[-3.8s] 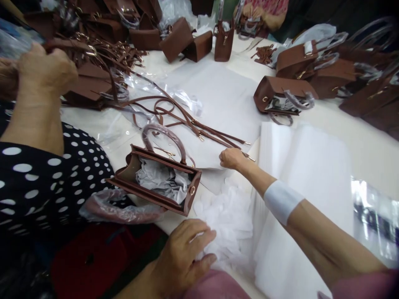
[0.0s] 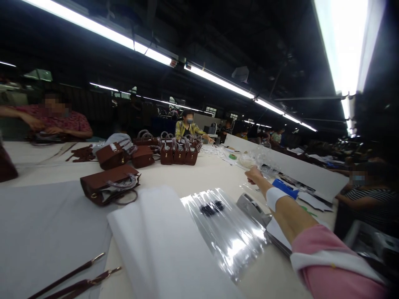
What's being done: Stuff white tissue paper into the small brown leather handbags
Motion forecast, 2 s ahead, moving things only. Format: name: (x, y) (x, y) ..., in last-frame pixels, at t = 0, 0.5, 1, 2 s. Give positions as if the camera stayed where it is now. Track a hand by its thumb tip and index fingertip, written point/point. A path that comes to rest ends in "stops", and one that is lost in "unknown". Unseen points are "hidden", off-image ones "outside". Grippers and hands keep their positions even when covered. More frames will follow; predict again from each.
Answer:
white tissue paper sheet: (47, 233) (47, 233) outside outside

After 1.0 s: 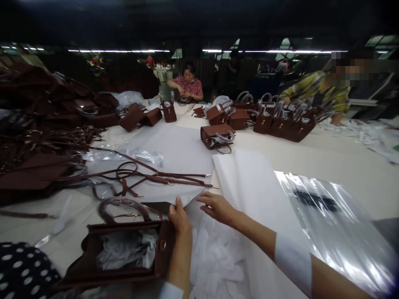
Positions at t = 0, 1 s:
left hand: (178, 197)/(182, 204) (179, 206)/(183, 205)
right hand: (204, 207)/(197, 201) (191, 206)/(185, 208)

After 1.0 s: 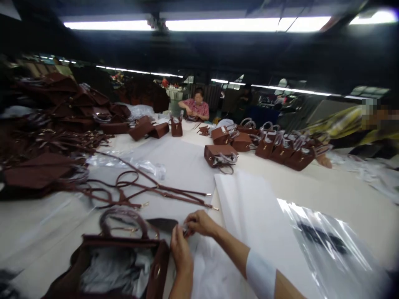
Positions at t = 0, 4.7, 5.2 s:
small brown leather handbag: (112, 270) outside outside
white tissue paper sheet: (171, 176) hidden (97, 230)
left hand: (179, 228)/(181, 227) (40, 275)/(56, 263) unknown

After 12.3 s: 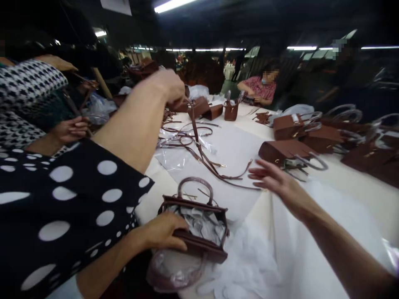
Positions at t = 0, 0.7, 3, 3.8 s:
small brown leather handbag: (195, 230) (192, 237) (200, 222) (203, 221)
white tissue paper sheet: (201, 223) (197, 228) (202, 217) (205, 202)
left hand: (187, 239)/(184, 231) (190, 253)/(202, 220) (172, 224)/(175, 220) (178, 226)/(177, 207)
right hand: (268, 176)/(261, 159) (198, 240)/(194, 211) (222, 249)/(224, 236) (229, 225)/(228, 192)

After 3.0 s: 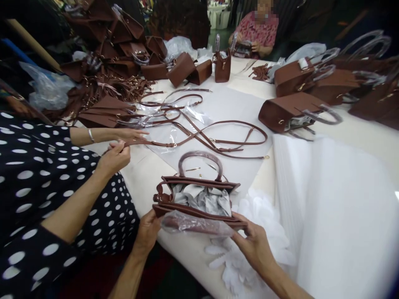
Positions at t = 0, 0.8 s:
white tissue paper sheet: (201, 199) (201, 184)
left hand: (167, 214)/(171, 208) (174, 216)/(170, 195)
right hand: (228, 231)/(228, 216) (233, 207)/(229, 168)

